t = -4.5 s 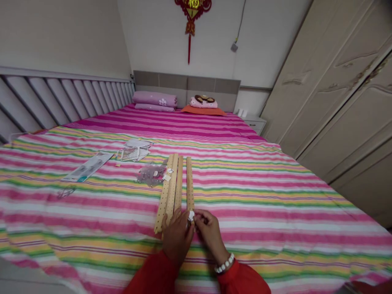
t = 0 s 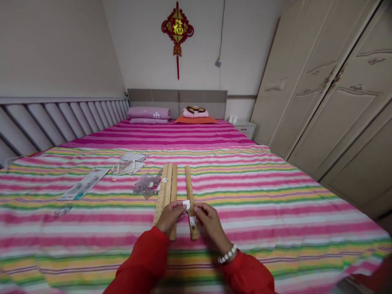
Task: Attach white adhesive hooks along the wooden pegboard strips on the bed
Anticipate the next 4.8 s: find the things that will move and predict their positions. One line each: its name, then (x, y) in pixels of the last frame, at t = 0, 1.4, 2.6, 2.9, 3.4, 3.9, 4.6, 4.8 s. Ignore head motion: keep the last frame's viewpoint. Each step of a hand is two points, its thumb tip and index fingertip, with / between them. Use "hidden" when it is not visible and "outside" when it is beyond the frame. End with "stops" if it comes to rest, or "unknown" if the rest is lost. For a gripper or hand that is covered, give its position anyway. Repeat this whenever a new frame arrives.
white adhesive hook: (165, 180) (165, 180) (165, 180) (165, 180) hidden hidden (194, 197) (194, 196)
left hand: (190, 205)/(187, 205) (188, 204)/(189, 203) (188, 208)/(193, 207) (190, 212)/(192, 208) (169, 186)/(175, 185) (170, 178)/(171, 179) (196, 193)/(191, 192) (196, 195)/(191, 195)
right hand: (194, 207)/(192, 207) (193, 202)/(196, 204) (192, 201)/(197, 206) (193, 203)/(196, 205) (194, 196)/(199, 206) (195, 195)/(199, 206) (199, 195)/(199, 201) (195, 197)/(196, 199)

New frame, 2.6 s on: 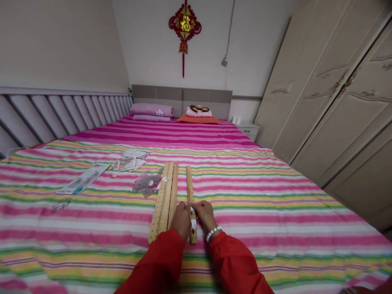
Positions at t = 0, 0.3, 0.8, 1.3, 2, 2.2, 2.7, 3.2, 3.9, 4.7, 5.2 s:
white adhesive hook: (165, 179) (165, 179) hidden hidden (195, 199) (195, 197) (191, 193) stops
left hand: (187, 210)/(193, 209) (190, 213)/(192, 210) (169, 186)/(175, 185) (170, 178)/(172, 179) (197, 195)/(192, 194) (197, 197)/(192, 196) (191, 193)/(190, 196) (192, 196)/(191, 195) stops
right hand: (192, 203)/(197, 208) (192, 205)/(196, 207) (194, 198)/(199, 208) (196, 197)/(199, 208) (199, 197)/(199, 204) (196, 199)/(196, 201) (193, 191)/(194, 194) stops

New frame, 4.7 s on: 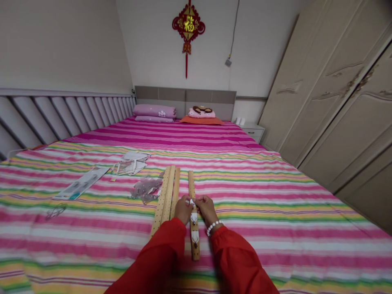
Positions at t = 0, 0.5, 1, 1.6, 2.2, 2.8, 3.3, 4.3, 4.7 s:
white adhesive hook: (192, 203) (193, 201) (194, 213) stops
left hand: (191, 204)/(192, 200) (192, 205)/(194, 201) (189, 202)/(194, 207) (167, 197)/(173, 198) (147, 191)/(148, 194) (146, 191)/(150, 189) (149, 190)/(153, 188) (148, 195)/(149, 194) (154, 196)/(154, 194)
right hand: (193, 199)/(198, 200) (193, 200)/(198, 201) (197, 196)/(198, 206) (200, 203)/(200, 215) stops

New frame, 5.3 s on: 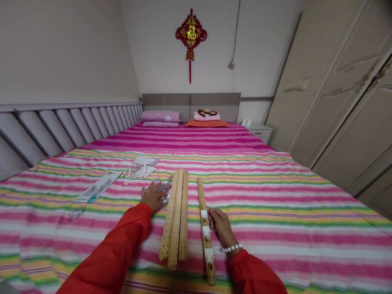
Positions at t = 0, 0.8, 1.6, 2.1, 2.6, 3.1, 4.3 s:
white adhesive hook: hidden (158, 187) (201, 207) (204, 210) (206, 212) (207, 206) (202, 202)
left hand: (161, 201)/(167, 195) (161, 189)/(161, 184) (201, 207)/(202, 201) (207, 208)/(210, 212) (211, 214)/(208, 222) unknown
right hand: (210, 207)/(210, 217) (209, 207)/(210, 217) (205, 216)/(207, 207) (205, 213)/(207, 205) (204, 221)/(205, 207) (209, 210)/(209, 208) (205, 199)/(209, 203)

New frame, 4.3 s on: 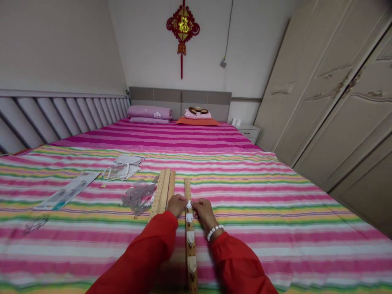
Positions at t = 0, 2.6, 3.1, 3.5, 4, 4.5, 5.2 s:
white adhesive hook: hidden hidden hidden (153, 185) (184, 192) (191, 192) (189, 193)
left hand: (189, 202)/(187, 203) (150, 204)/(158, 198) (151, 196)/(152, 197) (152, 191)/(150, 188) (181, 197)/(183, 193) (190, 192)/(188, 194) (190, 191)/(186, 193)
right hand: (191, 201)/(196, 205) (192, 198)/(196, 208) (192, 198)/(196, 208) (193, 199)/(196, 209) (189, 194)/(186, 191) (191, 191)/(193, 194) (189, 190)/(193, 193)

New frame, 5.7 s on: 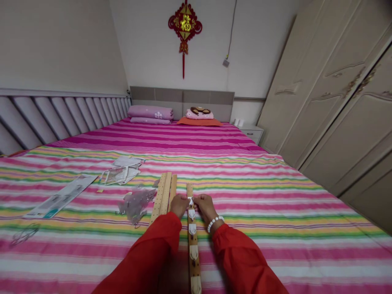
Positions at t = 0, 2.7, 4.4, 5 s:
white adhesive hook: hidden (126, 196) (188, 205) (193, 195)
left hand: (192, 200)/(189, 201) (127, 195)/(124, 193) (189, 200)/(187, 203) (199, 201)/(193, 193)
right hand: (191, 198)/(196, 200) (195, 204)/(197, 214) (192, 200)/(191, 197) (196, 195)/(196, 197)

